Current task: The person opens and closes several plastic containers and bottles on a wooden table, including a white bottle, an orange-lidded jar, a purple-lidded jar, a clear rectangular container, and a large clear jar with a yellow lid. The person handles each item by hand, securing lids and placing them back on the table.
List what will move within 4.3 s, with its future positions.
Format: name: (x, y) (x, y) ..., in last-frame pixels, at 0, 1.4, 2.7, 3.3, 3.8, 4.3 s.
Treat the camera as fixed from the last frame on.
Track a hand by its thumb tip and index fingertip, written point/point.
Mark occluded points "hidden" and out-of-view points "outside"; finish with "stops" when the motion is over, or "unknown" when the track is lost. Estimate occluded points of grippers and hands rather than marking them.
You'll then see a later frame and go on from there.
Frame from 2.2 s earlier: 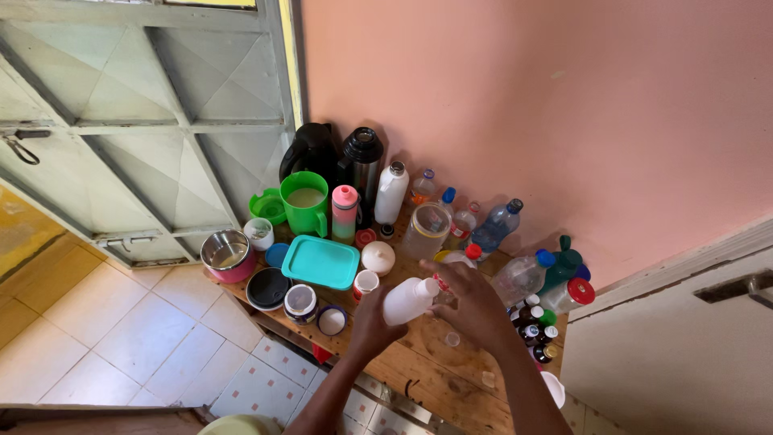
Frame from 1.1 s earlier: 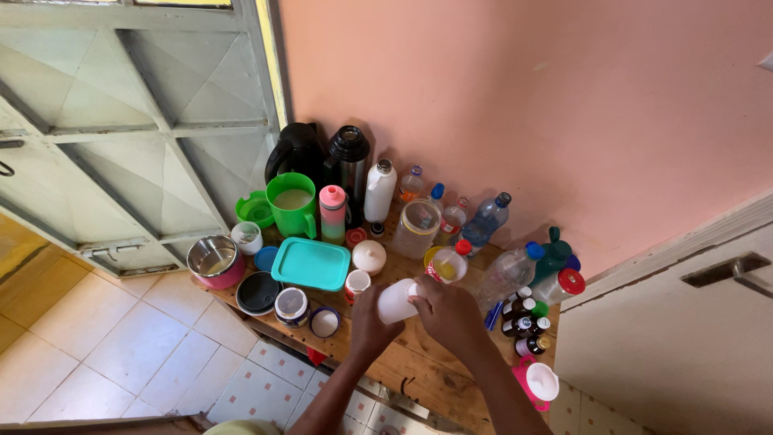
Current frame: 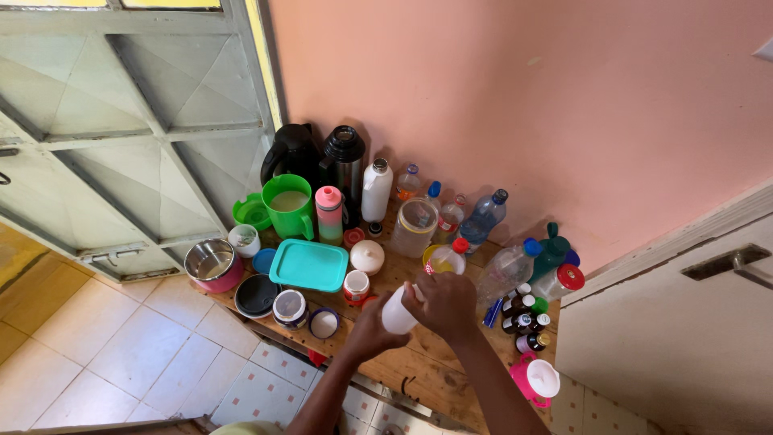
white plastic bottle: (400, 311) (390, 344) (401, 344) (461, 342) (488, 338) (486, 341)
left hand: (409, 339)/(403, 302) (388, 377)/(403, 335) (408, 364)/(398, 330) (458, 365)/(457, 327) (490, 354)/(492, 321) (486, 356)/(487, 322)
right hand: (406, 283)/(424, 292) (402, 318)/(420, 313) (421, 313)/(427, 331) (474, 356)/(473, 342) (495, 356)/(499, 347) (494, 356)/(501, 348)

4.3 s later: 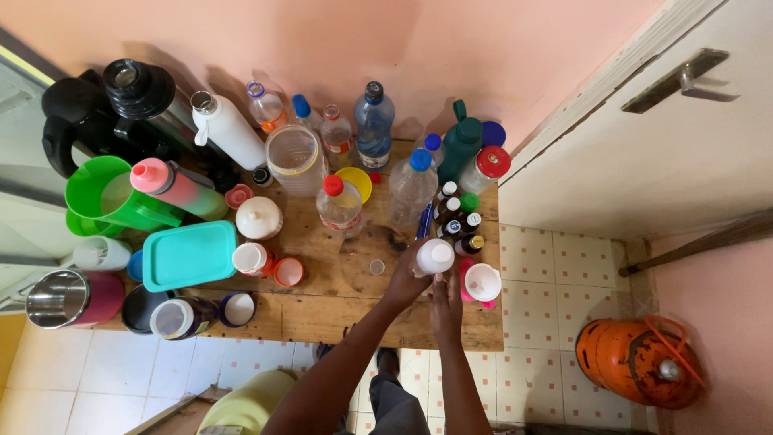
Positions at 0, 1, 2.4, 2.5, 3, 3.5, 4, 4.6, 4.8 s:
white plastic bottle: (432, 257) (401, 247) (395, 242) stops
small orange jar with white rim: (252, 260) (252, 260) (252, 260) (252, 260) (251, 256) (248, 293) (255, 318) stops
left hand: (434, 276)/(426, 240) (407, 264)/(388, 230) (263, 285)/(216, 283) (262, 279)/(215, 272) (266, 256)/(226, 253) (264, 296)/(224, 290) (271, 323)/(233, 317) stops
right hand: (441, 276)/(450, 259) (413, 267)/(416, 250) (318, 290)/(322, 288) (308, 285)/(313, 282) (312, 292)/(314, 291) (324, 286)/(325, 286) (302, 288)/(317, 251) (292, 294)/(296, 256) (293, 290)/(298, 257)

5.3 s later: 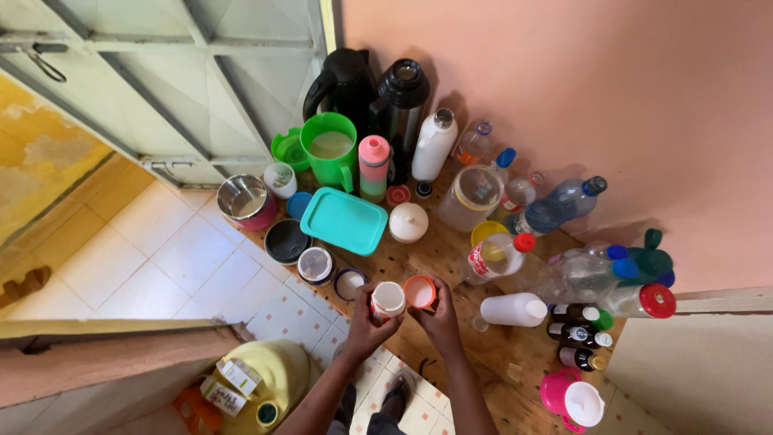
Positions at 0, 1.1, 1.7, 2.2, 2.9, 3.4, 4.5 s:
small orange jar with white rim: (386, 302) (414, 301) (419, 303) (417, 302) (416, 305) (413, 299) (418, 306)
orange jar lid: (419, 291) (437, 299) (435, 299) (435, 294) (431, 296) stops
left hand: (400, 316)/(382, 287) (432, 323)/(416, 280) (438, 320)/(427, 278) (440, 319)/(427, 280) (443, 317)/(426, 278) (439, 317)/(422, 275) (445, 322)/(432, 284)
right hand: (410, 308)/(427, 277) (436, 324)/(432, 271) (437, 324)/(428, 277) (427, 319)/(441, 270) (441, 325)/(420, 276) (425, 324)/(417, 247) (416, 309)/(443, 294)

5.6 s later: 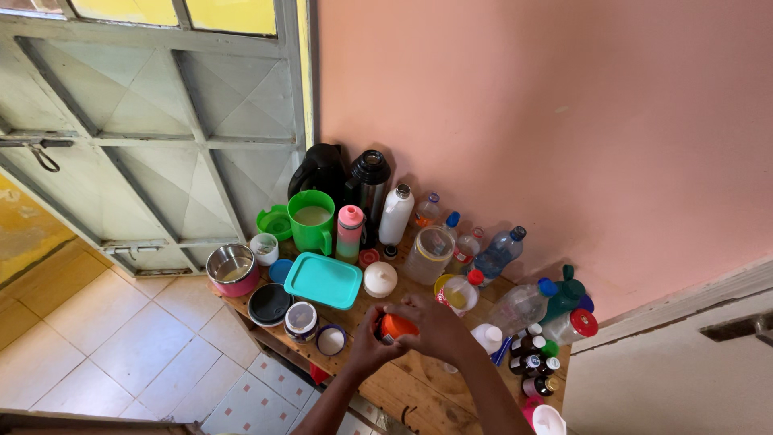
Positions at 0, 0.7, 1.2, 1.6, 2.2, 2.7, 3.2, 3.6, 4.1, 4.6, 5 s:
small orange jar with white rim: (386, 331) (389, 331) (387, 332) (396, 332) (403, 341) (402, 357) (406, 364) (407, 367) (413, 367) (414, 364) (406, 369)
orange jar lid: (400, 324) (403, 325) (399, 322) (404, 321) (410, 332) (413, 335) (418, 337) (422, 344) (428, 335) (425, 336) (424, 344)
left hand: (407, 343)/(396, 309) (408, 343)/(400, 311) (408, 344)/(397, 310) (420, 348)/(404, 316) (419, 351)/(411, 318) (421, 366)/(422, 327) (430, 367)/(418, 334) (425, 374)/(426, 344) (434, 366)/(432, 351) (435, 365)/(422, 338) (419, 377)/(431, 345)
right hand: (400, 346)/(388, 307) (401, 348)/(389, 309) (391, 348)/(392, 303) (390, 323)/(417, 311) (399, 340)/(411, 310) (402, 344)/(414, 314) (409, 336)/(423, 325) (412, 343)/(419, 329) (423, 338)/(429, 326) (416, 329)/(430, 325) (413, 349)/(425, 326)

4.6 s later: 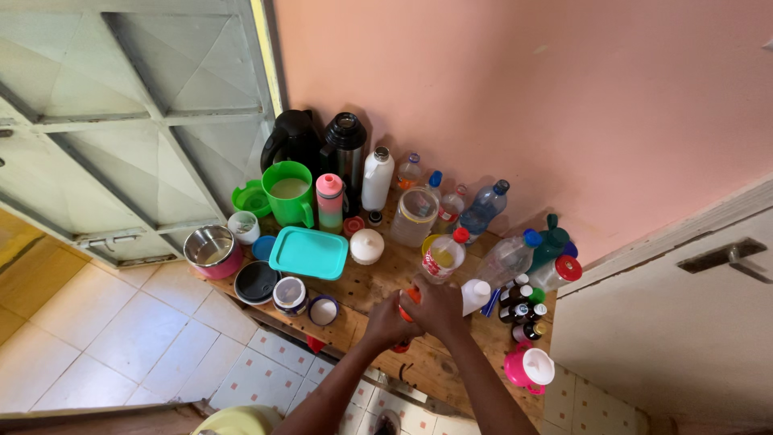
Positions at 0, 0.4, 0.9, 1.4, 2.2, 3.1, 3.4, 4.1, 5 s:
small orange jar with white rim: (403, 329) (396, 334) (404, 316) (401, 325) (404, 349) (456, 361) (463, 350) (469, 339) (466, 339)
orange jar lid: (412, 301) (410, 309) (412, 302) (409, 311) (412, 339) (465, 352) (472, 342) (476, 331) (477, 334)
left hand: (424, 328)/(409, 303) (409, 341)/(419, 309) (427, 326)/(411, 297) (415, 336)/(410, 306) (419, 366)/(414, 339) (453, 370)/(459, 334) (466, 359)/(461, 322) (472, 362)/(460, 319) (416, 345)/(401, 312)
right hand: (402, 295)/(416, 290) (398, 315)/(409, 292) (401, 299)/(419, 289) (398, 316)/(415, 299) (400, 339)/(418, 329) (455, 362)/(480, 346) (463, 352)/(487, 335) (467, 340)/(494, 328) (414, 333)/(427, 319)

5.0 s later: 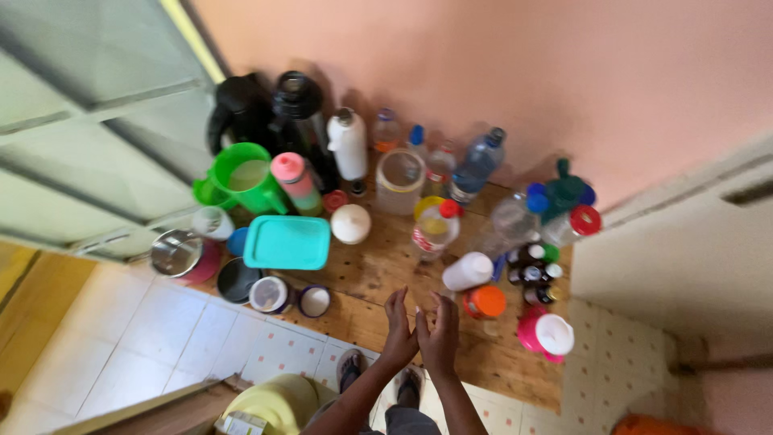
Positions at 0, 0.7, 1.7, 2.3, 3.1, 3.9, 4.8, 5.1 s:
dark purple jar with white rim: (271, 295) (271, 295) (266, 295) (269, 300) (311, 298) (353, 295) (367, 289) (367, 289)
purple jar lid with white lining: (314, 301) (314, 301) (320, 297) (327, 300) (382, 290) (398, 272) (374, 276) (375, 276)
left hand: (425, 319)/(405, 287) (304, 305)/(231, 315) (295, 296)/(250, 297) (297, 301)/(252, 301) (341, 302)/(293, 290) (377, 307)/(334, 274) (382, 296)/(348, 260) (385, 297)/(351, 262)
right hand: (419, 311)/(432, 294) (316, 310)/(322, 292) (322, 294)/(340, 291) (334, 291)/(341, 291) (395, 274)/(386, 274) (412, 266)/(409, 249) (359, 298)/(371, 255) (361, 300)/(373, 256)

